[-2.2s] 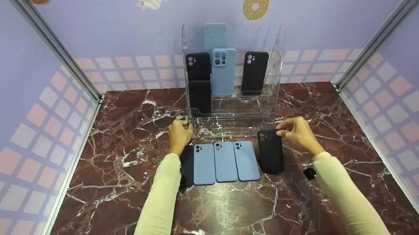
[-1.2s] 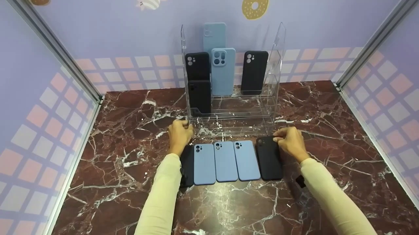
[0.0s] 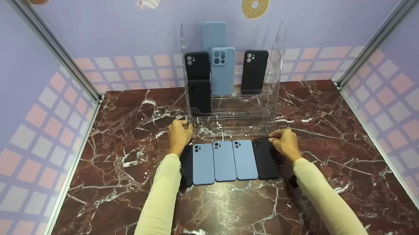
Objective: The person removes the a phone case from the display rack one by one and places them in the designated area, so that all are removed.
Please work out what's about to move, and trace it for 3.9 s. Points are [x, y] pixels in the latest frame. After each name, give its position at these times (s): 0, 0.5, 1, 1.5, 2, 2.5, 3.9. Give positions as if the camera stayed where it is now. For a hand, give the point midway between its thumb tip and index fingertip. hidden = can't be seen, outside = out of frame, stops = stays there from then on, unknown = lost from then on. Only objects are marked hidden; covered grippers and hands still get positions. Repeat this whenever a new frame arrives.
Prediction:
right hand: [268, 135] [265, 135] [264, 135] [247, 122] [226, 102] [210, 85] [208, 84]

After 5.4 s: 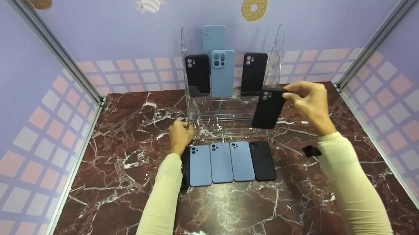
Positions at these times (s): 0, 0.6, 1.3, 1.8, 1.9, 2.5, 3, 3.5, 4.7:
black phone case: [263, 161] [263, 161] [263, 161] [263, 161] [263, 161] [263, 161] [260, 160] [252, 160] [251, 160]
black phone case: [269, 108] [287, 127] [289, 148] [288, 156] [287, 157] [284, 158] [280, 159] [273, 158] [272, 159]
blue phone case: [242, 161] [242, 161] [242, 161] [242, 161] [242, 161] [242, 161] [239, 161] [232, 161] [231, 160]
blue phone case: [221, 163] [221, 163] [221, 163] [221, 163] [221, 163] [221, 163] [218, 162] [211, 162] [210, 162]
blue phone case: [200, 165] [200, 165] [200, 165] [200, 165] [200, 165] [200, 165] [198, 165] [192, 165] [191, 164]
black phone case: [185, 167] [185, 167] [185, 167] [185, 167] [185, 167] [185, 167] [184, 167] [163, 156] [162, 157]
right hand: [282, 90] [297, 107] [294, 126] [290, 134] [289, 135] [284, 136] [280, 136] [274, 136] [283, 117]

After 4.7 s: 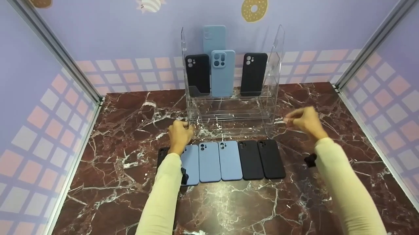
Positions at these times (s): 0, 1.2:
right hand: [283, 117] [265, 56]

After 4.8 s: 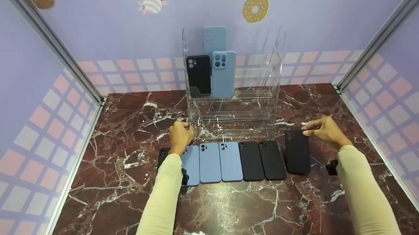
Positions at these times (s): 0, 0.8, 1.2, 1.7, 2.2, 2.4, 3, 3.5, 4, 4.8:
black phone case: [251, 161] [251, 161] [251, 161] [244, 161] [238, 161] stops
black phone case: [272, 160] [272, 160] [272, 160] [265, 160] [258, 160] stops
black phone case: [298, 151] [294, 159] [293, 159] [286, 159] [279, 159] stops
blue phone case: [231, 161] [231, 161] [231, 161] [223, 161] [217, 161] stops
blue phone case: [210, 163] [210, 163] [210, 163] [202, 163] [197, 163] stops
blue phone case: [191, 165] [191, 165] [191, 165] [187, 162] [176, 155] [168, 151] stops
black phone case: [162, 157] [162, 157] [162, 157] [157, 165] [152, 168] stops
right hand: [300, 129] [292, 137] [291, 137] [284, 137] [278, 137] [278, 137] [280, 136] [277, 128] [263, 105] [234, 60]

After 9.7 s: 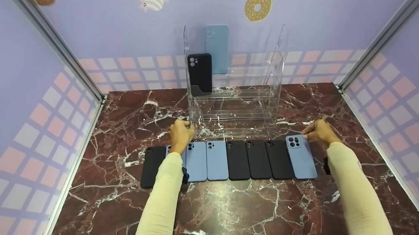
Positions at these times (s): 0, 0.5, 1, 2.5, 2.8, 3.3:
light blue phone case with large camera cutout: [301, 157] [301, 157] [300, 157] [300, 169] stops
right hand: [300, 133] [299, 134] [300, 132] [229, 103] [214, 82] [207, 66]

